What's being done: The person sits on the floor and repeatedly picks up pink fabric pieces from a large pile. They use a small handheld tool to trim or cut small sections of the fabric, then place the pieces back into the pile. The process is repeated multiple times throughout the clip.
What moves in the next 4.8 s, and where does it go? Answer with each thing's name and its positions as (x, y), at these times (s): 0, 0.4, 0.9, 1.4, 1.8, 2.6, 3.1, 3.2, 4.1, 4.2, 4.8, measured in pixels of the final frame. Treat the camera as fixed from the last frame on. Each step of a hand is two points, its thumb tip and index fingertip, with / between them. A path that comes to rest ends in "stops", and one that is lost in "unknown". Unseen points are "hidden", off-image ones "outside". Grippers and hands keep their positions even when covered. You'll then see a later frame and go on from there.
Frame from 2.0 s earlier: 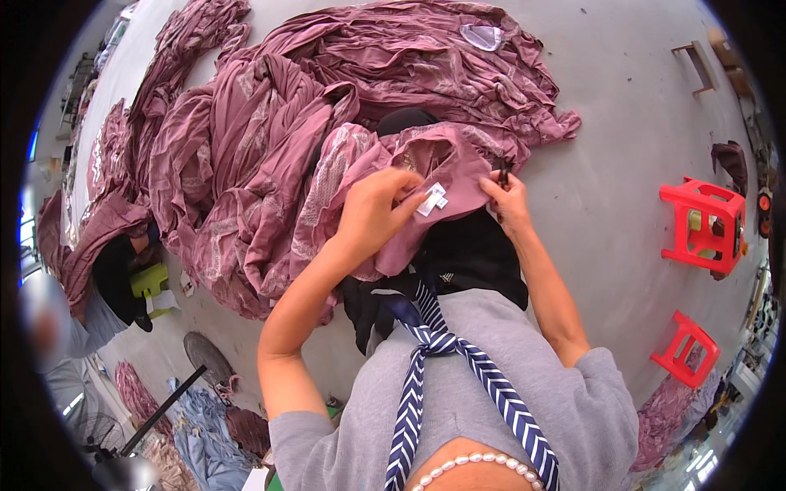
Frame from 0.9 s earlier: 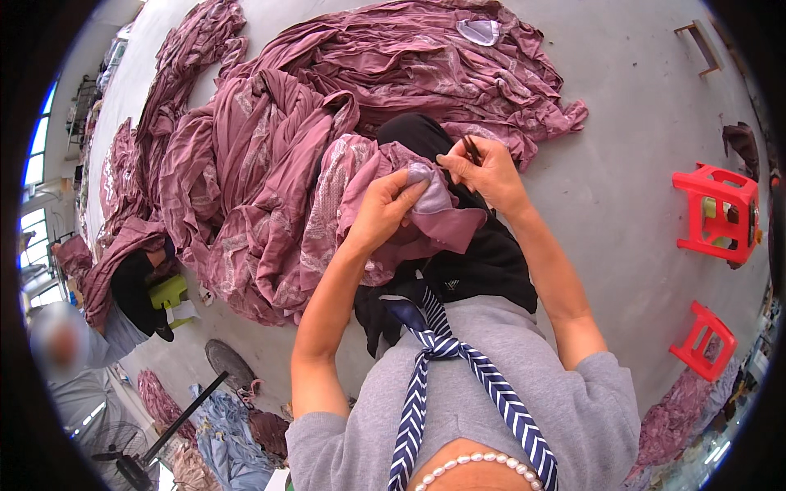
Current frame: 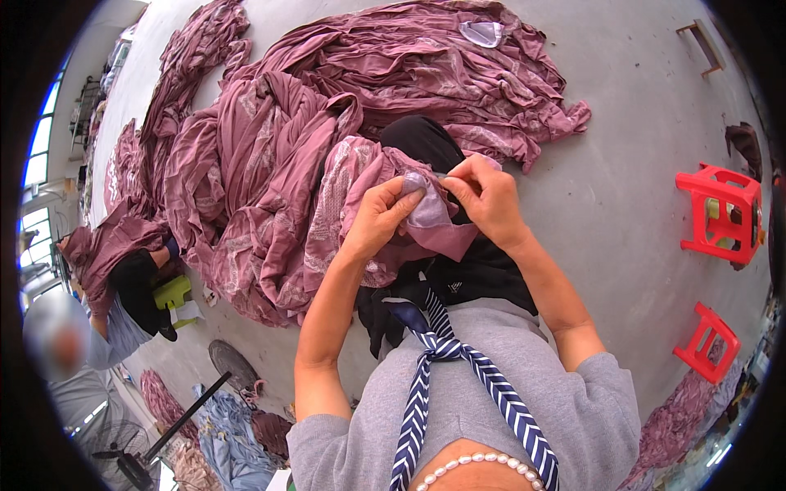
pink patterned garment: (362, 196) (375, 198) (389, 203) (340, 207) (317, 214) (269, 186) (357, 236) (357, 240) (357, 232) (359, 237) (351, 238)
black thread snips: (445, 178) (435, 201) (422, 232) (408, 266) (457, 208) (395, 113) (440, 240) (448, 250) (483, 173) (481, 176) (476, 179)
left hand: (419, 194)/(427, 189) (433, 224)/(433, 207) (381, 249)/(342, 220) (317, 214)/(320, 205) (218, 258)/(211, 253) (146, 262)/(125, 248) (273, 313)/(261, 304) (269, 330)/(257, 318) (440, 229)/(435, 222) (452, 245)/(450, 237) (434, 186)/(421, 162)
right hand: (446, 178)/(458, 175) (464, 184)/(471, 171) (484, 195)/(490, 179) (391, 272)/(376, 255) (445, 171)/(445, 189) (382, 124)/(382, 126) (428, 251)/(433, 243) (442, 260)/(441, 252) (462, 180)/(466, 180) (456, 188)/(466, 178) (455, 188)/(458, 191)

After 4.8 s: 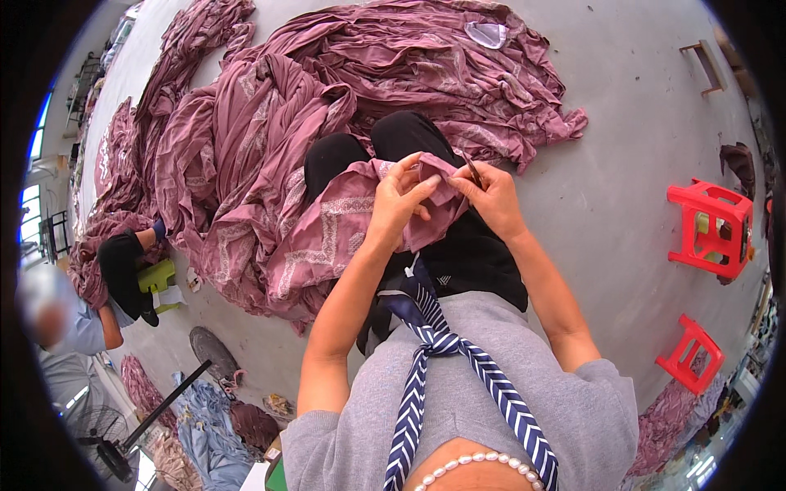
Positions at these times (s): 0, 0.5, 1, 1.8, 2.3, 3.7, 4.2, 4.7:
pink patterned garment: (344, 223) (336, 230) (336, 228) (332, 226) (325, 227) (323, 229) (324, 228) (275, 237)
black thread snips: (474, 173) (478, 218) (465, 183) hidden hidden (461, 166) (451, 176) hidden
left hand: (432, 177)/(420, 152) (413, 178)/(406, 167) (423, 190)/(420, 191) (424, 201)/(424, 198) (418, 193)/(417, 195) (400, 153)/(418, 165) (411, 156)/(425, 173) (174, 258)/(178, 242)
right hand: (453, 180)/(455, 184) (474, 215)/(469, 206) (471, 188)/(481, 179) (492, 164)/(503, 140) (435, 196)/(438, 176) (469, 175)/(480, 166) (450, 184)/(466, 172) (541, 115)/(541, 112)

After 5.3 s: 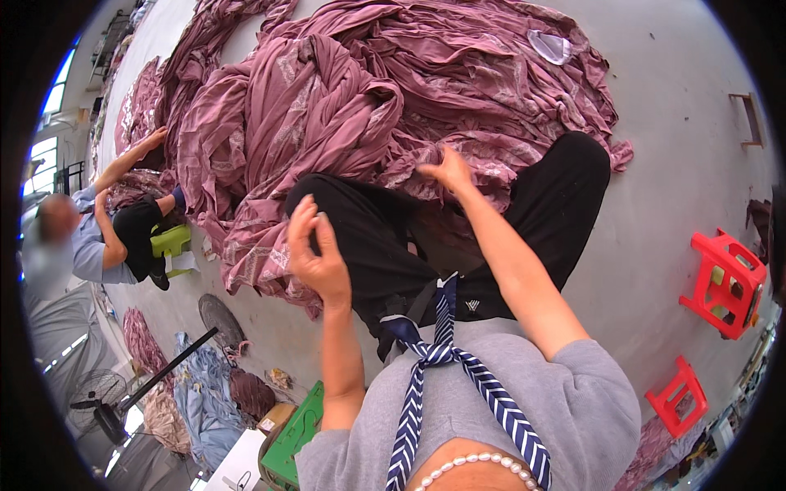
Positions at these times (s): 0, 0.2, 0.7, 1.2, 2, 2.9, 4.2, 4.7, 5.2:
pink patterned garment: (442, 172) (440, 168) (444, 161) (414, 107) (394, 130) (397, 194) (378, 199) stops
black thread snips: hidden hidden (490, 143) (547, 68) (520, 100) (550, 155) (466, 171) (465, 165) (458, 166)
left hand: (321, 218)/(314, 209) (355, 195)/(350, 184) (422, 186)/(415, 166) (362, 130)/(356, 104) (306, 146)/(317, 130) (299, 253)/(278, 234) (416, 170)/(440, 164) stops
right hand: (419, 168)/(441, 149) (447, 160)/(448, 165) (475, 152)/(479, 152) (495, 77)/(489, 72) (499, 97)/(490, 95) (536, 174)/(533, 152) (467, 176)/(477, 162) (467, 168)/(475, 156) (457, 175)/(472, 165)

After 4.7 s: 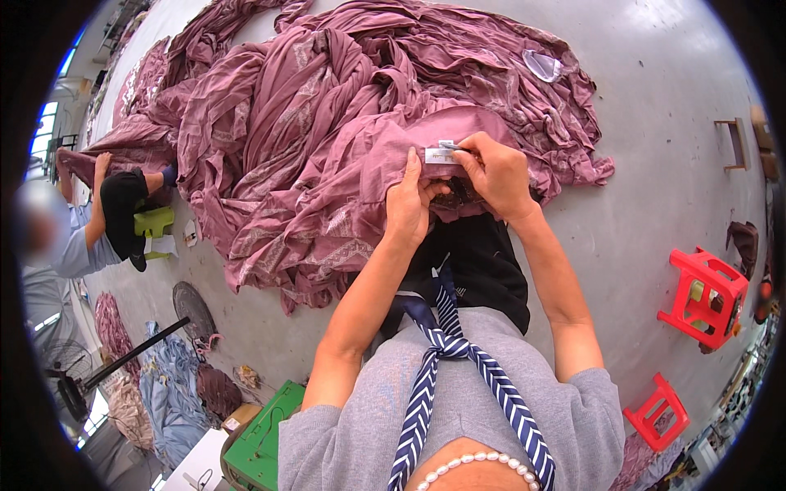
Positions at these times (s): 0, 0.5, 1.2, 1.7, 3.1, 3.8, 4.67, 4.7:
pink patterned garment: (368, 178) (367, 180) (366, 182) (356, 196) (382, 183) (361, 186) (385, 185) (386, 185)
black thread snips: (457, 150) (451, 150) (419, 174) (395, 193) hidden hidden (489, 231) (492, 229)
left hand: (411, 154)/(430, 151) (411, 154)/(431, 151) (413, 154)/(434, 154) (352, 217)/(337, 207) (367, 221)/(361, 217) (466, 157)/(470, 152) (457, 168)/(460, 156) (456, 166)/(458, 153)
right hand: (459, 152)/(467, 143) (450, 158)/(464, 150) (470, 108)/(480, 109) (395, 204)/(404, 185) (534, 160)/(546, 145) (499, 170)/(506, 154) (491, 208)/(485, 192) (494, 208)/(490, 192)

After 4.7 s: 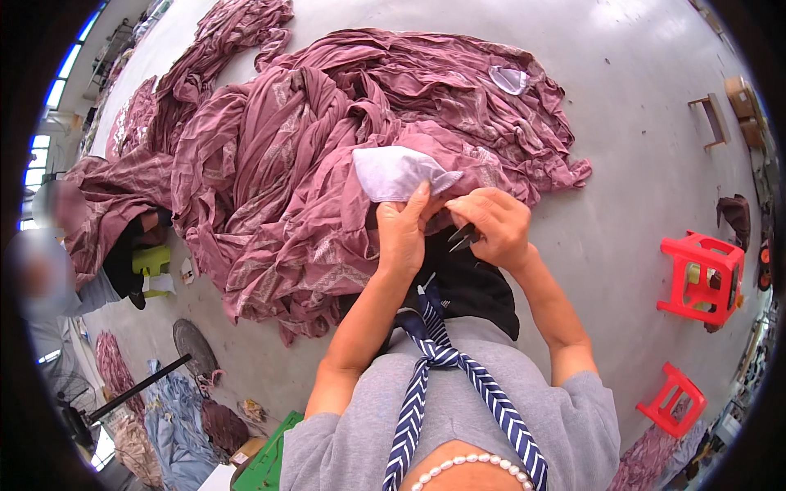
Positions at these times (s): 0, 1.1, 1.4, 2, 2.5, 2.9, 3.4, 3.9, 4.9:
pink patterned garment: (362, 209) (376, 193) (372, 192) (362, 198) (362, 197) (365, 196) (368, 200) (374, 201) (379, 202)
black thread snips: (463, 238) (521, 179) (491, 176) (495, 149) (462, 169) (464, 187) (466, 208) (539, 181) (403, 302)
left hand: (424, 184)/(425, 173) (380, 176)/(381, 160) (382, 175)/(381, 156) (420, 174)/(420, 165) (419, 173)/(422, 167) (387, 154)/(387, 149) (395, 165)/(406, 160) (411, 186)/(410, 182) (337, 225)/(338, 206)
right hand: (463, 219)/(455, 204) (492, 169)/(494, 168) (469, 180)/(480, 162) (464, 149)/(468, 154) (459, 175)/(471, 171) (493, 156)/(502, 150) (441, 209)/(446, 211) (520, 171)/(514, 182) (387, 317)/(382, 301)

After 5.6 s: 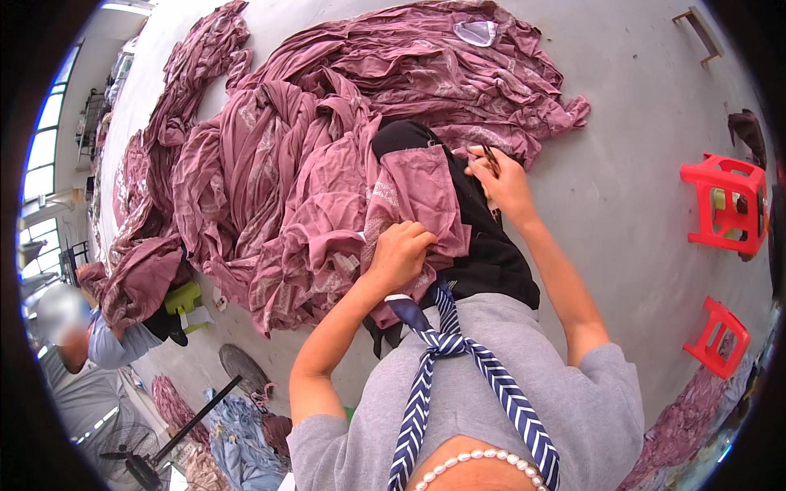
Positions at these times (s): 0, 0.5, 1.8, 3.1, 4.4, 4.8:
pink patterned garment: (362, 221) (357, 228) (341, 243) (343, 245) (346, 232) (345, 230)
black thread snips: (491, 161) (459, 155) (459, 180) (473, 158) (456, 172) (448, 171)
left hand: (422, 248)/(432, 240) (427, 173)/(417, 159) (398, 182)/(407, 173) (399, 188)/(417, 175) (416, 186)/(426, 176) (414, 188)/(425, 180)
right hand: (472, 163)/(471, 155) (435, 167)/(436, 164) (427, 200)/(434, 174) (449, 151)/(453, 149) (450, 180)/(462, 168) (452, 180)/(458, 167)

